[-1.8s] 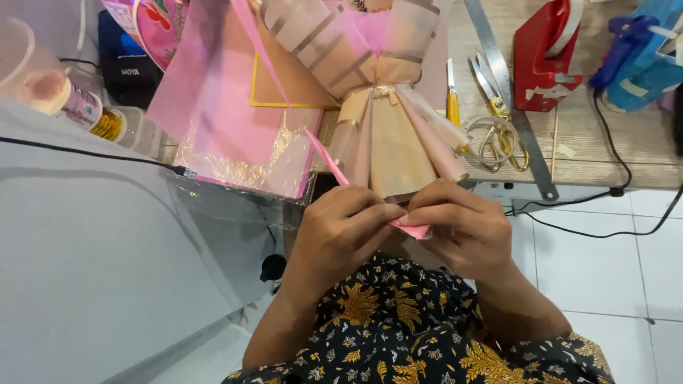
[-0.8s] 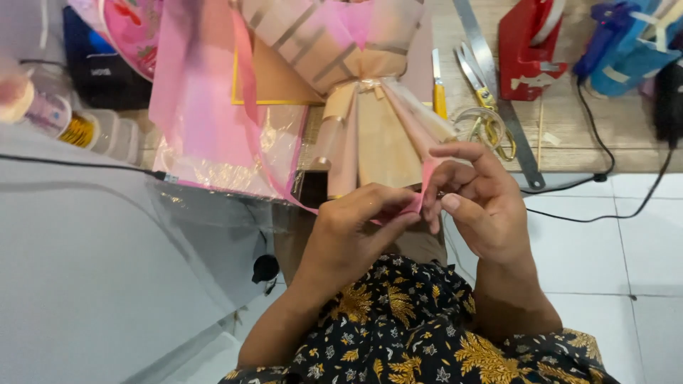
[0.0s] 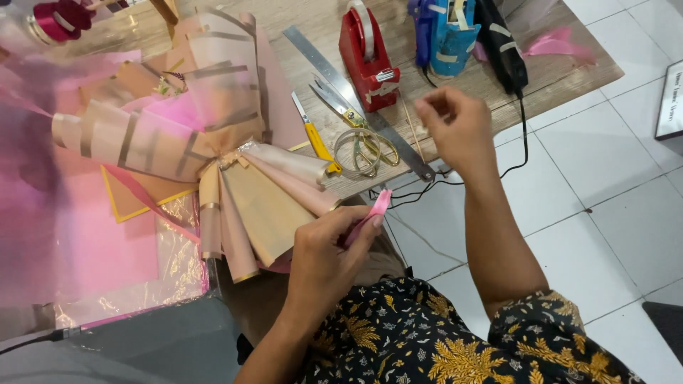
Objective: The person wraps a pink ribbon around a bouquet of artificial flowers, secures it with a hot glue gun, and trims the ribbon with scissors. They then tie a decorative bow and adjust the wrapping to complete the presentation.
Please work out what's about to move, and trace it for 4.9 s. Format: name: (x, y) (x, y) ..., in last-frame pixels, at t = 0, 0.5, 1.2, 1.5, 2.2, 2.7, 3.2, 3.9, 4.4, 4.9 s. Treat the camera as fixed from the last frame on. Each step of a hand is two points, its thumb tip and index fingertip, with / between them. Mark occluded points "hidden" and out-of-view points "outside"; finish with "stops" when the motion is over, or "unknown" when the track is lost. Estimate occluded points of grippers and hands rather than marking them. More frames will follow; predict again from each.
pink satin ribbon: (375, 211) (374, 215) (212, 263) (196, 288) (194, 287) (213, 276) (374, 241) (285, 262) (212, 159) (210, 158)
blue hot glue gun: (423, 27) (416, 20) (312, 140) (267, 128) (260, 130) (332, 86) (441, 71) (401, 93) stops
left hand: (378, 221)/(379, 216) (378, 231)/(379, 230) (219, 269)/(228, 277) (202, 293)/(208, 297) (200, 297)/(204, 298) (219, 288)/(223, 285) (380, 250)/(377, 251) (293, 267)/(292, 269) (205, 164)/(199, 181) (202, 163)/(201, 177)
right hand: (416, 104)/(419, 107) (414, 46)/(429, 51) (315, 158)/(339, 190) (269, 147)/(313, 145) (266, 147)/(311, 146) (333, 89)/(344, 124) (430, 81)/(436, 85) (308, 250)/(308, 245) (228, 147)/(243, 144) (225, 147)/(239, 140)

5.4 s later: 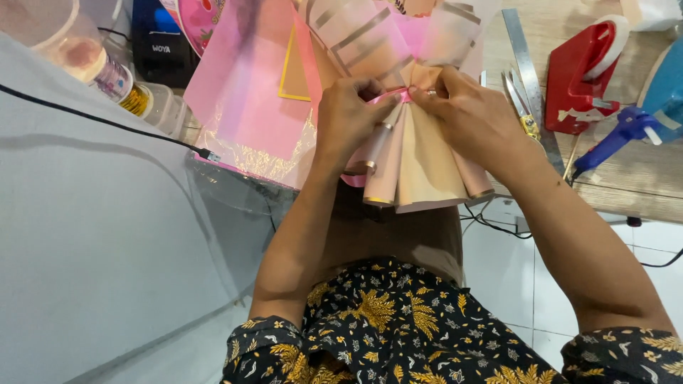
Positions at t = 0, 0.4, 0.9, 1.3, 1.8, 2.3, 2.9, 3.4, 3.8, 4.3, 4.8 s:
pink satin ribbon: (397, 96) (412, 94) (399, 96) (396, 91) (406, 97) (442, 131) (452, 152) (463, 153) (464, 163) (462, 155) (431, 166)
paper-wrapped flower bouquet: (410, 79) (410, 79) (411, 79) (404, 75) (417, 79) (476, 73) (478, 99) (474, 113) (484, 125) (476, 116) (454, 109)
left hand: (395, 96)/(385, 109) (398, 94)/(388, 107) (390, 96)/(384, 110) (385, 95)/(382, 99) (394, 105)/(389, 110) (427, 129)/(414, 125) (429, 149)/(415, 148) (436, 157)/(432, 154) (424, 178)/(422, 181) (416, 158)/(413, 163) (382, 137)/(371, 132)
right hand: (436, 112)/(413, 88) (430, 84)/(471, 74) (412, 90)/(465, 69) (406, 87)/(453, 76) (425, 91)/(437, 102) (460, 131)/(492, 83) (482, 146)/(492, 100) (500, 142)/(489, 100) (517, 148)/(498, 161) (508, 149)/(476, 127) (454, 149)/(450, 116)

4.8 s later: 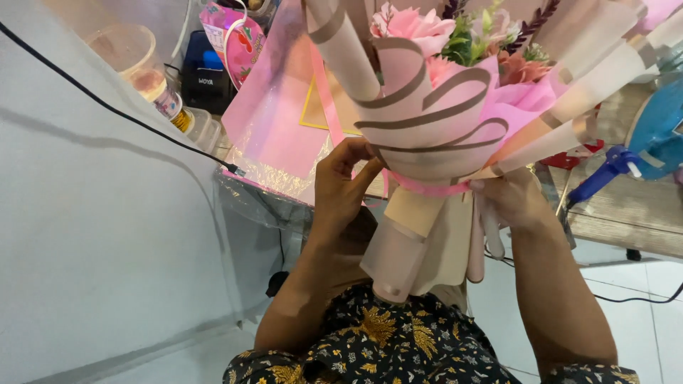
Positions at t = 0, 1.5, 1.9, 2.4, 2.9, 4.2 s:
pink satin ribbon: (429, 189) (428, 198) (448, 195) (473, 193) (485, 199) (436, 170)
paper-wrapped flower bouquet: (448, 139) (368, 139) (359, 137) (365, 165) (316, 125) (365, 138)
left hand: (386, 159)/(376, 155) (345, 168)/(360, 147) (337, 170)/(355, 148) (334, 200)/(355, 179) (307, 157)/(321, 143) (361, 154)/(322, 155)
right hand: (450, 175)/(447, 147) (443, 177)/(433, 192) (395, 202)/(386, 150) (524, 211)/(527, 194) (567, 234)/(589, 240) (471, 165)/(473, 180)

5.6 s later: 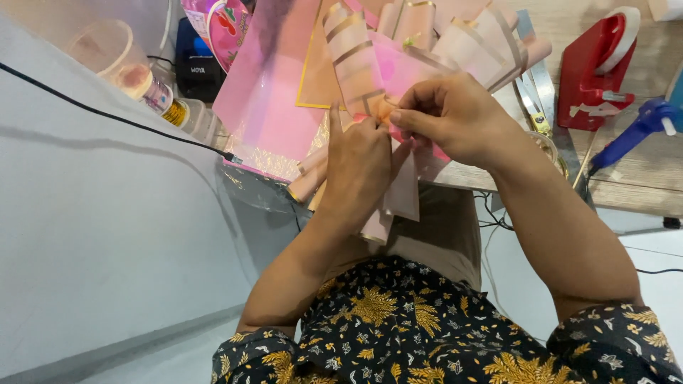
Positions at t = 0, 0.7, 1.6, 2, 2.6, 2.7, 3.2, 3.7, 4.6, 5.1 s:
pink satin ribbon: (401, 133) (408, 151) (407, 155) (401, 149) (404, 139) (404, 140) (403, 138) (408, 139) (430, 136) (415, 151)
blue hot glue gun: (640, 128) (640, 128) (640, 128) (640, 128) (640, 128) (640, 128) (640, 128) (640, 128) (647, 116) (569, 144)
paper-wrapped flower bouquet: (393, 107) (397, 112) (416, 119) (411, 112) (419, 106) (416, 107) (414, 109) (414, 107) (432, 106) (425, 112)
left hand: (414, 137)/(391, 141) (387, 142)/(386, 136) (395, 148)/(399, 139) (385, 138)/(388, 134) (383, 131)/(386, 126) (384, 132)/(388, 126) (382, 131)/(391, 126) (385, 127)/(389, 123) (398, 130)/(404, 120) (398, 147)/(398, 139)
right hand: (389, 115)/(400, 134) (445, 145)/(427, 164) (424, 162)/(423, 152) (420, 161)/(418, 150) (425, 159)/(424, 147) (423, 159)/(423, 149) (424, 159)/(423, 146) (431, 160)/(426, 142) (593, 126)/(656, 126) (545, 156)/(539, 149)

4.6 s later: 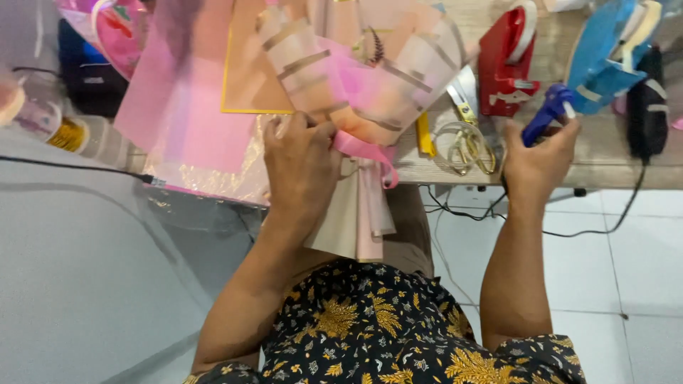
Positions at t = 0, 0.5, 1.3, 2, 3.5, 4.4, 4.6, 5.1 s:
pink satin ribbon: (363, 148) (350, 165) (348, 169) (346, 167) (333, 145) (336, 135) (332, 136) (332, 139)
blue hot glue gun: (549, 112) (490, 151) (402, 152) (409, 156) (540, 140) stops
paper-wrapped flower bouquet: (361, 117) (354, 125) (345, 129) (345, 128) (344, 115) (345, 108) (340, 110) (329, 112)
left hand: (330, 145)/(335, 134) (332, 162)/(331, 154) (330, 166)/(327, 147) (325, 163)/(326, 143) (332, 133)/(324, 131) (326, 136)/(324, 131) (330, 153)/(315, 142) (292, 161)/(288, 155)
right hand: (508, 123)/(556, 119) (469, 162)/(464, 154) (387, 165)/(429, 186) (388, 168)/(415, 163) (351, 151)/(341, 144) (356, 148)/(348, 140) (357, 150)/(354, 148) (354, 150)/(343, 138)

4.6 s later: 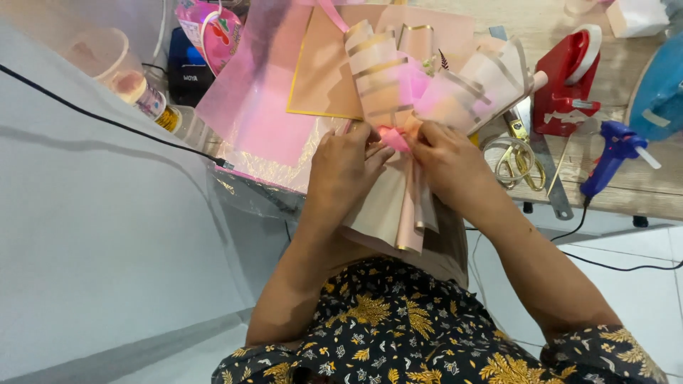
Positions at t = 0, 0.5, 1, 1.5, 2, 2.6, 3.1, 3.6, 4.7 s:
pink satin ribbon: (393, 139) (395, 139) (403, 132) (405, 141) (408, 142) (410, 142) (410, 144) (411, 143) (416, 134)
paper-wrapped flower bouquet: (403, 115) (396, 114) (401, 111) (403, 117) (407, 119) (411, 119) (411, 121) (410, 120) (422, 113)
left hand: (390, 153)/(376, 142) (357, 156)/(352, 151) (325, 167)/(323, 145) (349, 126)/(348, 109) (378, 124)/(379, 118) (378, 129)/(375, 114) (343, 123)/(335, 106) (332, 151)/(333, 146) (392, 193)/(390, 191)
right hand: (415, 153)/(411, 152) (415, 151)/(406, 139) (426, 138)/(414, 126) (421, 146)/(413, 131) (428, 145)/(415, 130) (428, 143)/(415, 130) (441, 148)/(414, 129) (431, 140)/(418, 128) (442, 143)/(435, 137)

